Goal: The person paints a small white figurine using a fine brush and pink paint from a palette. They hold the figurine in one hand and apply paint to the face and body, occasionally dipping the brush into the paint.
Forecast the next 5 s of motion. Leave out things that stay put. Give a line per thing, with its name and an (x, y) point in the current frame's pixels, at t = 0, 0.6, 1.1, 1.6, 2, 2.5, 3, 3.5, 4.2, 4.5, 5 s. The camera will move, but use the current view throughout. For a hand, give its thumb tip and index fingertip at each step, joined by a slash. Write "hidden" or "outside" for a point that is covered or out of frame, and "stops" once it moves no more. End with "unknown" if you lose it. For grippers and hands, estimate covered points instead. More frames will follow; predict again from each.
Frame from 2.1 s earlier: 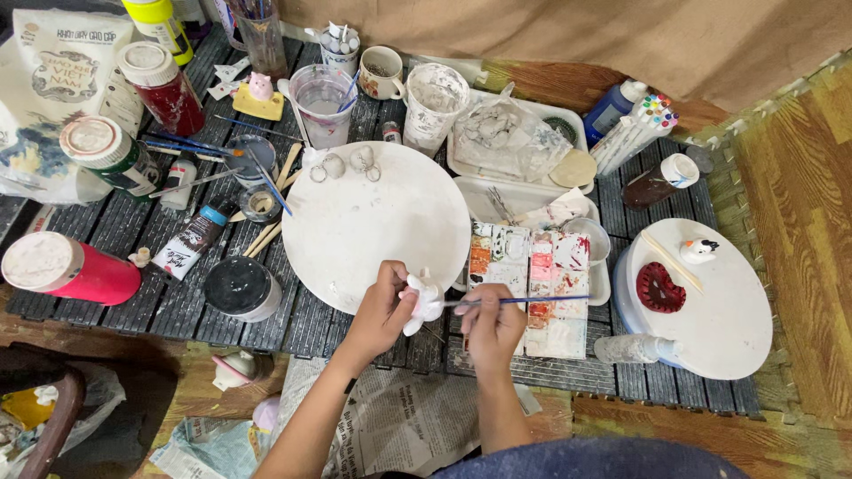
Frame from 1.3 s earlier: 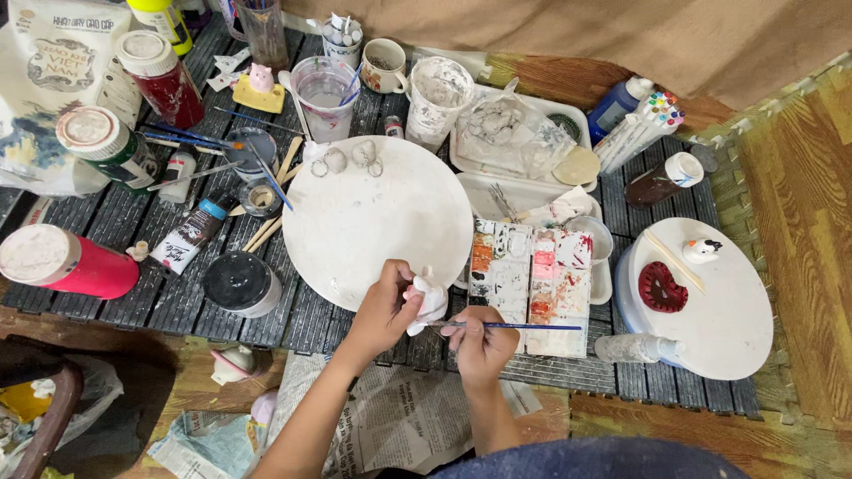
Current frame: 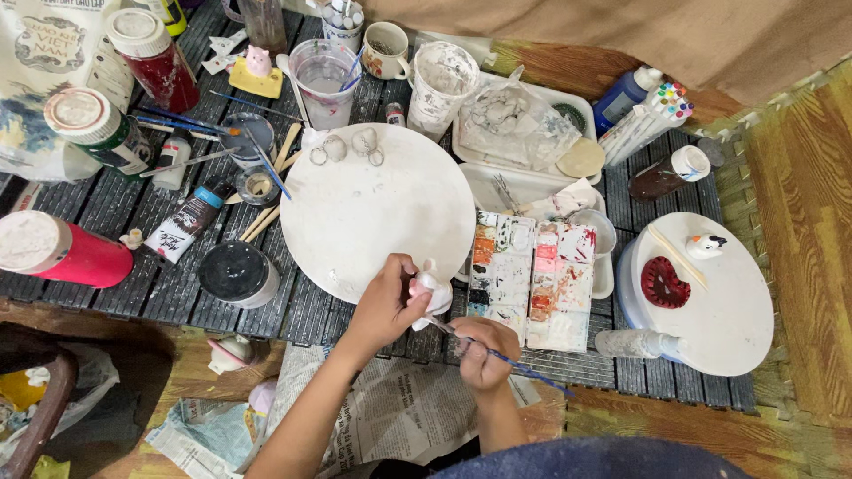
small white figurine: (431, 294) (432, 295) (430, 295) (430, 297) (428, 295) (425, 295) (401, 284) (403, 288) (400, 285) (405, 289) (416, 290)
blue-handled fine paintbrush: (498, 355) (497, 351) (506, 343) (531, 318) (542, 313) (540, 320) (497, 297) (507, 291) (500, 348) (498, 337) (517, 298)
left hand: (428, 294)/(410, 271) (429, 296)/(411, 271) (427, 294)/(410, 270) (425, 290)/(410, 270) (417, 289)/(410, 271) (413, 286)/(409, 273) (376, 260)/(399, 263) (383, 269)/(401, 264) (375, 266)/(397, 261) (384, 272)/(400, 264) (397, 282)/(398, 266)
right hand: (476, 344)/(464, 331) (471, 337)/(456, 326) (482, 332)/(463, 322) (514, 312)/(493, 308) (530, 309)/(508, 302) (520, 312)/(503, 307) (488, 290)/(480, 296) (488, 278)/(479, 273) (478, 333)/(463, 326) (484, 325)/(471, 316) (512, 288)/(493, 287)

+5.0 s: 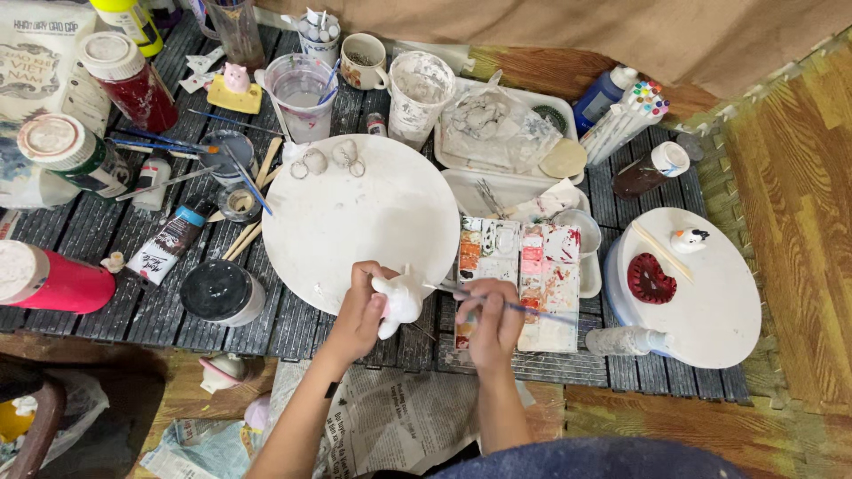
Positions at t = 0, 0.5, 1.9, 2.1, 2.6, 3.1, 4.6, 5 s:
blue-handled fine paintbrush: (501, 302) (496, 335) (514, 277) (486, 328) (495, 326) (498, 285) (508, 351) (479, 375)
right hand: (495, 292)/(477, 292) (459, 310)/(448, 313) (490, 268)/(473, 274) (464, 310)/(453, 306) (474, 310)/(460, 304) (490, 273)/(472, 285) (488, 335)/(471, 334) (454, 345)/(446, 335)

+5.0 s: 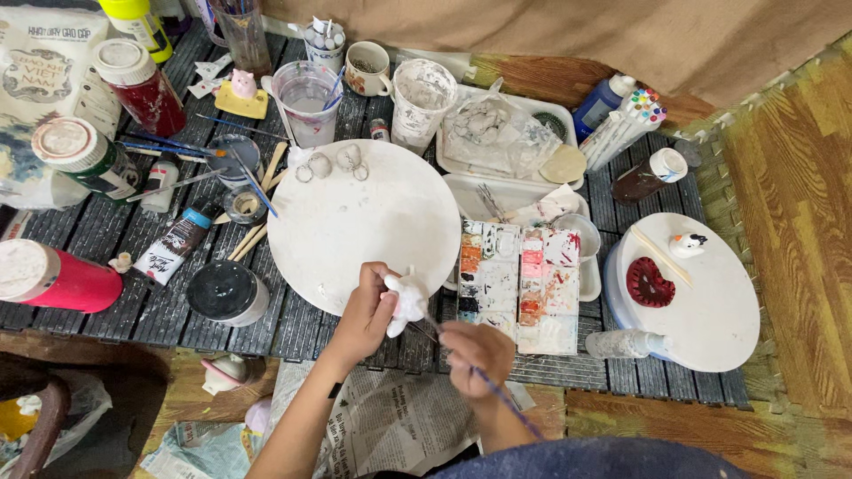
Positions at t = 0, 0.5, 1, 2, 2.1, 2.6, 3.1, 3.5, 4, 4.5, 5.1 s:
blue-handled fine paintbrush: (481, 374) (500, 350) (482, 366) (479, 362) (481, 357) (455, 387) (460, 385) (464, 387) (469, 381) (465, 385) (492, 353)
left hand: (392, 290)/(389, 275) (400, 296)/(392, 280) (396, 293)/(392, 277) (394, 292)/(389, 276) (396, 291)/(389, 275) (409, 302)/(393, 278) (411, 303)/(394, 278) (411, 303)/(395, 278) (412, 303)/(396, 278) (411, 304)/(395, 278) (398, 294)/(391, 277)
right hand: (456, 344)/(448, 334) (477, 337)/(463, 330) (463, 352)/(453, 347) (465, 352)/(449, 345) (466, 348)/(452, 341) (436, 371)/(433, 353) (439, 370)/(435, 352) (443, 373)/(436, 356) (447, 363)/(440, 350) (441, 369)/(433, 358) (473, 346)/(457, 344)

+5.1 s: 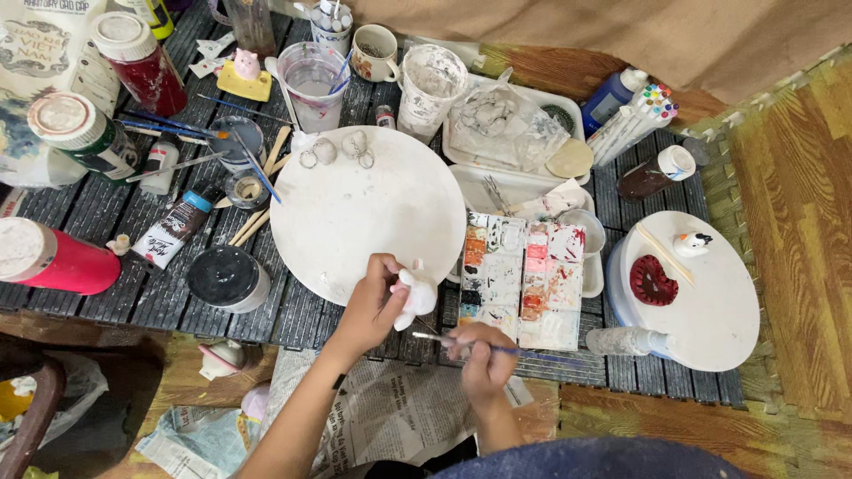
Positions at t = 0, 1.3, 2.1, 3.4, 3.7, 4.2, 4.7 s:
small white figurine: (417, 295) (401, 289) (403, 289) (406, 293) stops
blue-handled fine paintbrush: (498, 349) (482, 366) (493, 353) (507, 326) (503, 328) (519, 311) (509, 289)
left hand: (404, 286)/(397, 269) (384, 279)/(388, 264) (387, 277)/(392, 265) (390, 281)/(392, 263) (390, 283)/(393, 265) (393, 283)/(393, 266) (398, 286)/(396, 271)
right hand: (479, 341)/(462, 339) (465, 347)/(453, 339) (477, 338)/(457, 334) (504, 319)/(477, 314) (497, 319)/(467, 317) (511, 305)/(480, 306) (487, 278)/(457, 288)

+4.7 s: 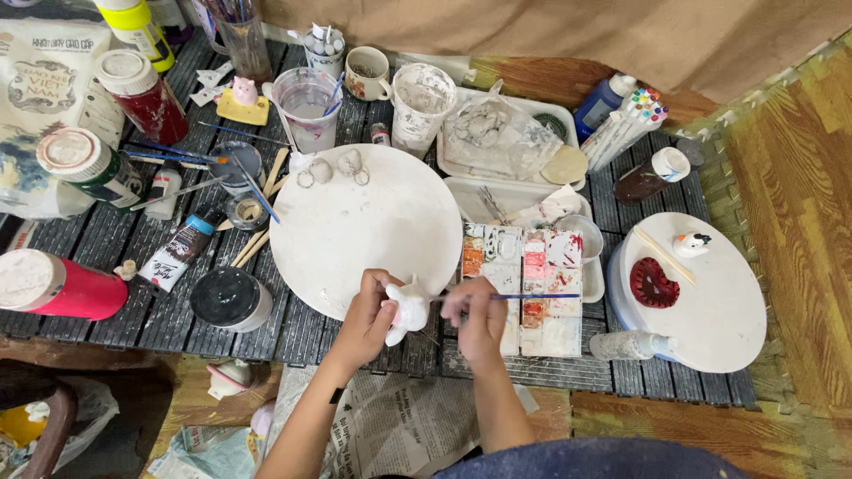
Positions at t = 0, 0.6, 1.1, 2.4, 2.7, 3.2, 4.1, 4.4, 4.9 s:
small white figurine: (407, 310) (409, 309) (410, 309) (411, 315) (412, 314) (412, 313) (393, 319) (392, 323) (386, 329)
blue-handled fine paintbrush: (503, 297) (505, 299) (499, 309) (512, 306) (512, 301) (502, 300) (492, 324) (502, 325) (485, 340)
left hand: (394, 299)/(392, 284) (395, 299)/(392, 285) (396, 299)/(393, 285) (398, 304)/(394, 291) (400, 306)/(393, 291) (401, 307)/(393, 290) (408, 342)/(370, 318) (396, 340)/(366, 326) (393, 350)/(358, 329)
right hand: (481, 287)/(452, 298) (483, 291)/(456, 295) (482, 301)/(453, 305) (492, 297)/(466, 303) (492, 292)/(468, 304) (495, 290)/(464, 300) (478, 318)/(453, 320) (485, 314)/(459, 323) (460, 330)/(440, 340)

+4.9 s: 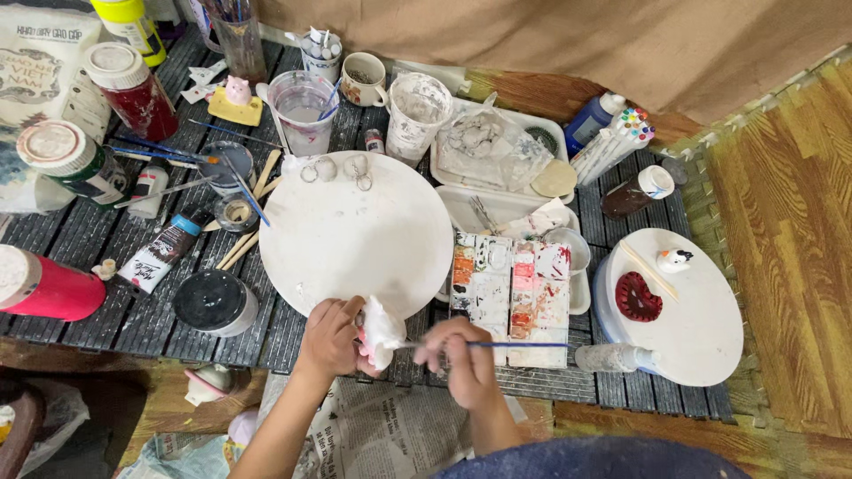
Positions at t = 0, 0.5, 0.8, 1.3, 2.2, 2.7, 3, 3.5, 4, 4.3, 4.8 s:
small white figurine: (381, 331) (375, 325) stops
blue-handled fine paintbrush: (479, 345) (465, 321) (472, 329) (465, 381) (432, 404) (446, 320) (445, 330) (452, 338) (457, 357) (480, 371) (450, 383)
left hand: (387, 353)/(352, 331) (379, 336)/(348, 328) (377, 337)/(347, 325) (382, 330)/(350, 324) (381, 337)/(344, 312) (372, 327)/(347, 314) (375, 337)/(342, 319) (377, 352)/(346, 316) (381, 347)/(348, 322) (382, 340)/(349, 320) (383, 336)/(351, 317)
right hand: (455, 334)/(435, 344) (457, 313)/(429, 324) (469, 321)/(439, 330) (443, 369)/(428, 357) (424, 391)/(410, 382) (441, 315)/(422, 326) (445, 324)/(426, 337) (438, 336)/(421, 350) (434, 345)/(420, 348) (441, 354)/(428, 355) (428, 359)/(419, 356)

